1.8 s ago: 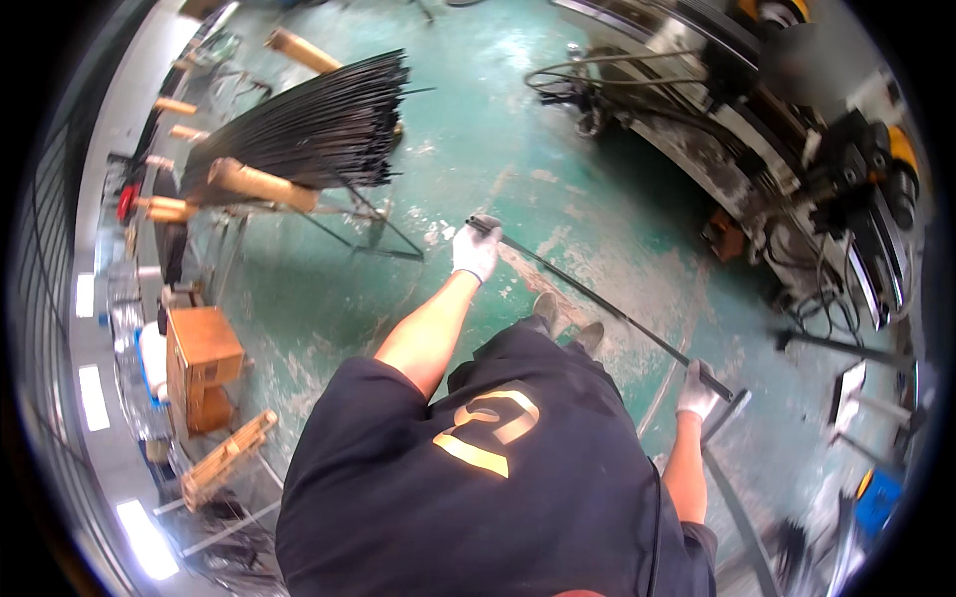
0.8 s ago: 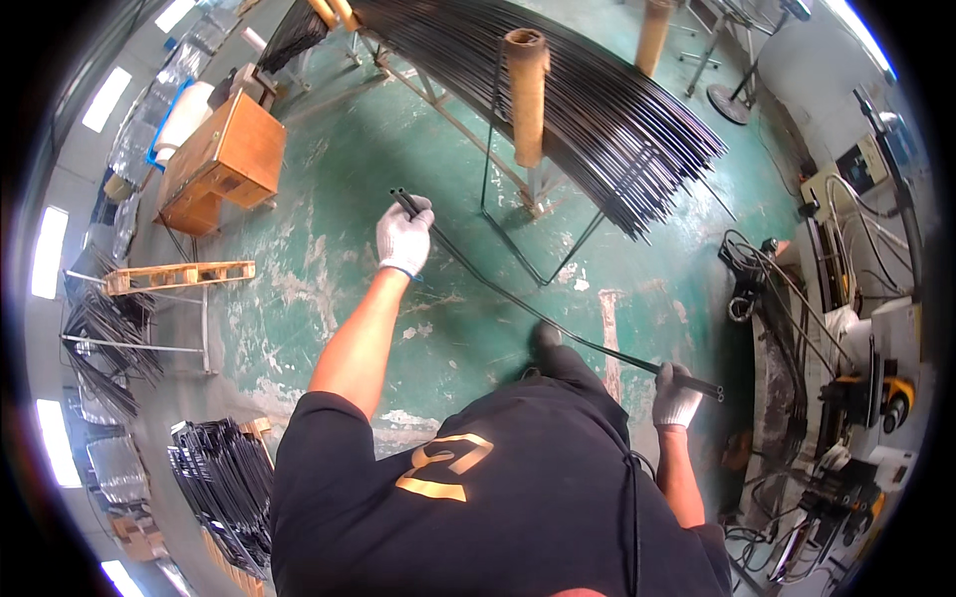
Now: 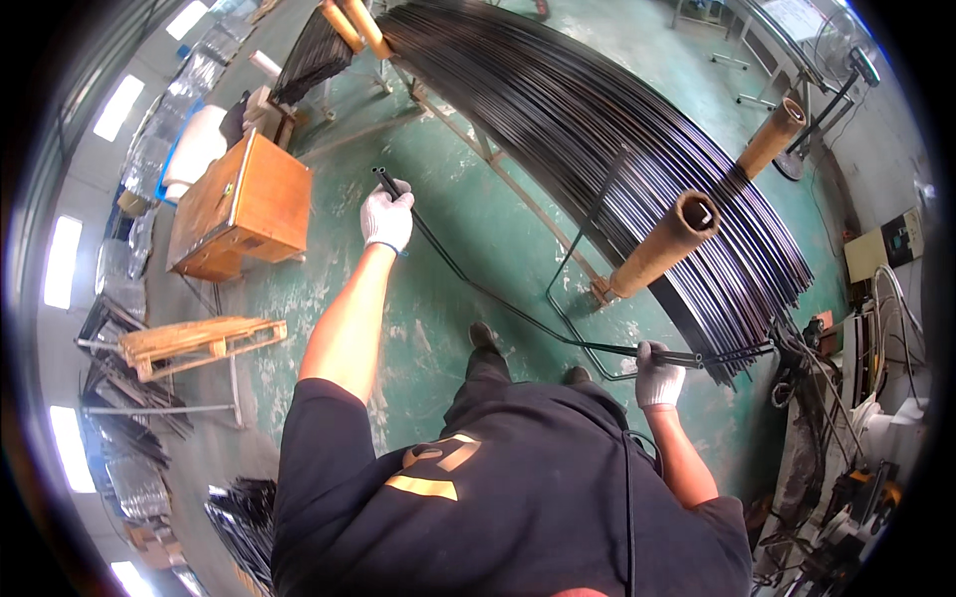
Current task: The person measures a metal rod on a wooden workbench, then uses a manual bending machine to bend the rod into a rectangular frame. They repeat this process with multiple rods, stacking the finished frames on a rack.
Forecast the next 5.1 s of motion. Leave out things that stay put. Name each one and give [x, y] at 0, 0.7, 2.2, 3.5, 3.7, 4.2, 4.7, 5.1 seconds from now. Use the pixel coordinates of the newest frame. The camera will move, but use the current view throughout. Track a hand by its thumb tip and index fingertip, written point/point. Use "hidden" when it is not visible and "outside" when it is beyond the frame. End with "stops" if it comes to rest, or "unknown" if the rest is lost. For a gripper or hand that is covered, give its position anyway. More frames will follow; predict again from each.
U-shaped black metal rod: [517, 312] [484, 193] [459, 157] [241, 133] [262, 156] [269, 159] [272, 179] [270, 175]
U-shaped black metal rod: [518, 310] [486, 193] [477, 173] hidden hidden hidden hidden hidden
left hand: [407, 196]/[405, 189] [442, 100]/[442, 96] [403, 75]/[402, 75] [207, 145]/[213, 143] [191, 143]/[197, 142] [177, 230]/[182, 230] [226, 244]/[226, 249] [235, 248]/[233, 253]
right hand: [642, 346]/[645, 349] [588, 261]/[589, 267] [530, 205]/[532, 210] [299, 210]/[283, 209] [293, 209]/[289, 210] [302, 136]/[305, 130] [277, 146]/[285, 139] [273, 151]/[278, 143]

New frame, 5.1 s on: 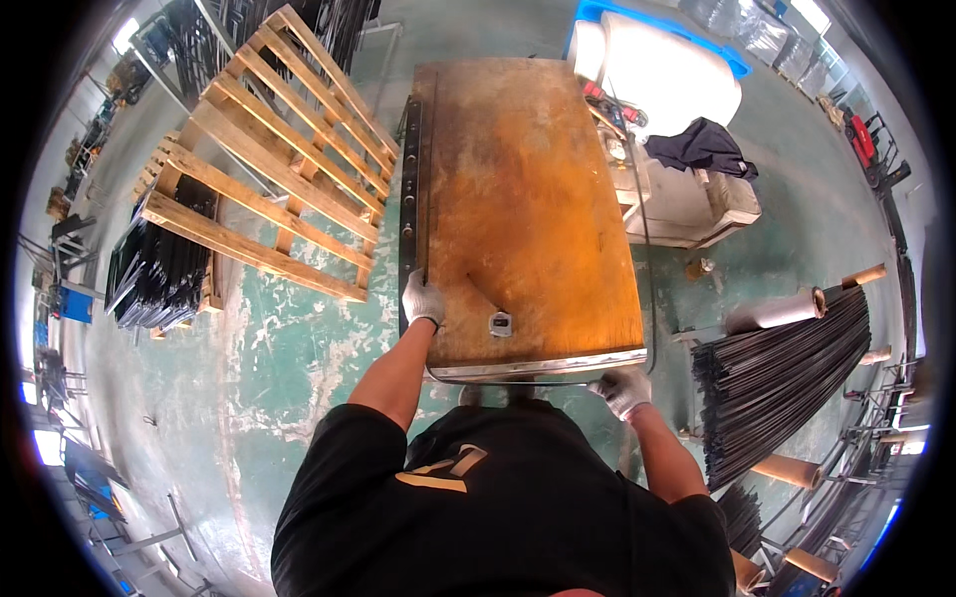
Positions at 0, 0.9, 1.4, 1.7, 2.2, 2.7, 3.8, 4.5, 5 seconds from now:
U-shaped black metal rod: [538, 384] [535, 360] [533, 362] [533, 360] [535, 359] [531, 358] [530, 358] [565, 341] [610, 304]
left hand: [425, 281]/[422, 268] [475, 363]/[477, 355] [478, 371]/[479, 364] [479, 373]/[480, 366] [480, 370]/[483, 364] [491, 379]/[492, 373] [470, 379]/[471, 373] [515, 342]/[511, 335] [488, 277]/[503, 265]
right hand: [589, 385]/[606, 385] [583, 359]/[587, 357] [575, 358]/[580, 358] [565, 357]/[570, 357] [556, 357]/[562, 357] [557, 357]/[563, 356] [624, 329]/[637, 324] [685, 281]/[669, 275] [606, 303]/[589, 225]

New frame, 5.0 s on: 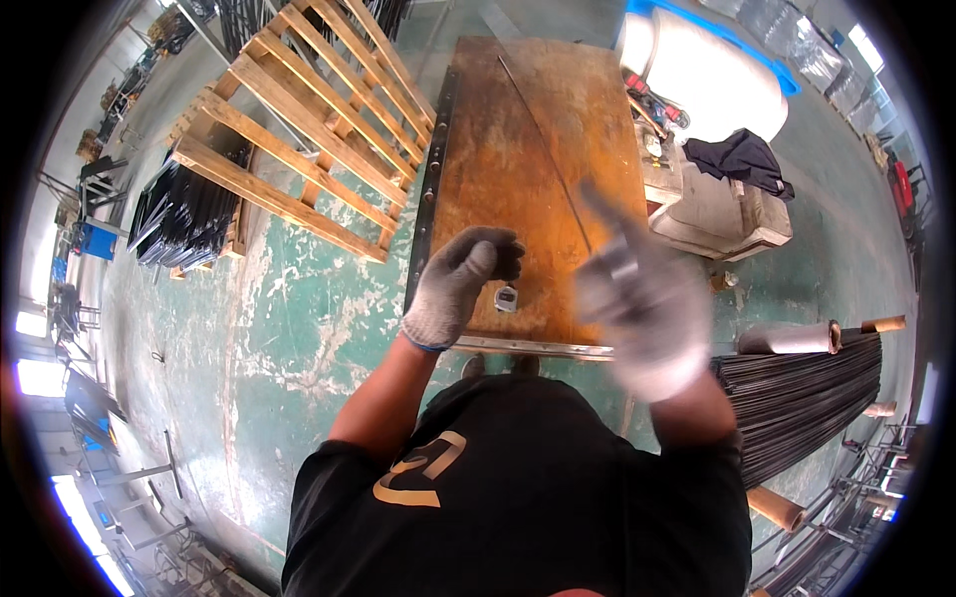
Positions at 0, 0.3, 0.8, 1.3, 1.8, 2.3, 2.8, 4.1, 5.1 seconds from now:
U-shaped black metal rod: [600, 284] [554, 322] [542, 331] [541, 337] [538, 338] [529, 340] [535, 341] stops
left hand: [490, 245]/[510, 236] [450, 259]/[465, 250] [461, 277]/[458, 268] [453, 296]/[448, 289] [442, 310]/[445, 307] [472, 347]/[474, 341] [476, 346]/[478, 335] [476, 347]/[477, 339] [485, 347]/[486, 339]
right hand: [595, 280]/[591, 200] [464, 352]/[463, 322] [557, 336]/[553, 329] [562, 344]/[560, 339] [543, 342]/[546, 341] [543, 343]/[542, 343] [532, 342]/[535, 340] [644, 331]/[651, 326] [647, 331]/[651, 326]

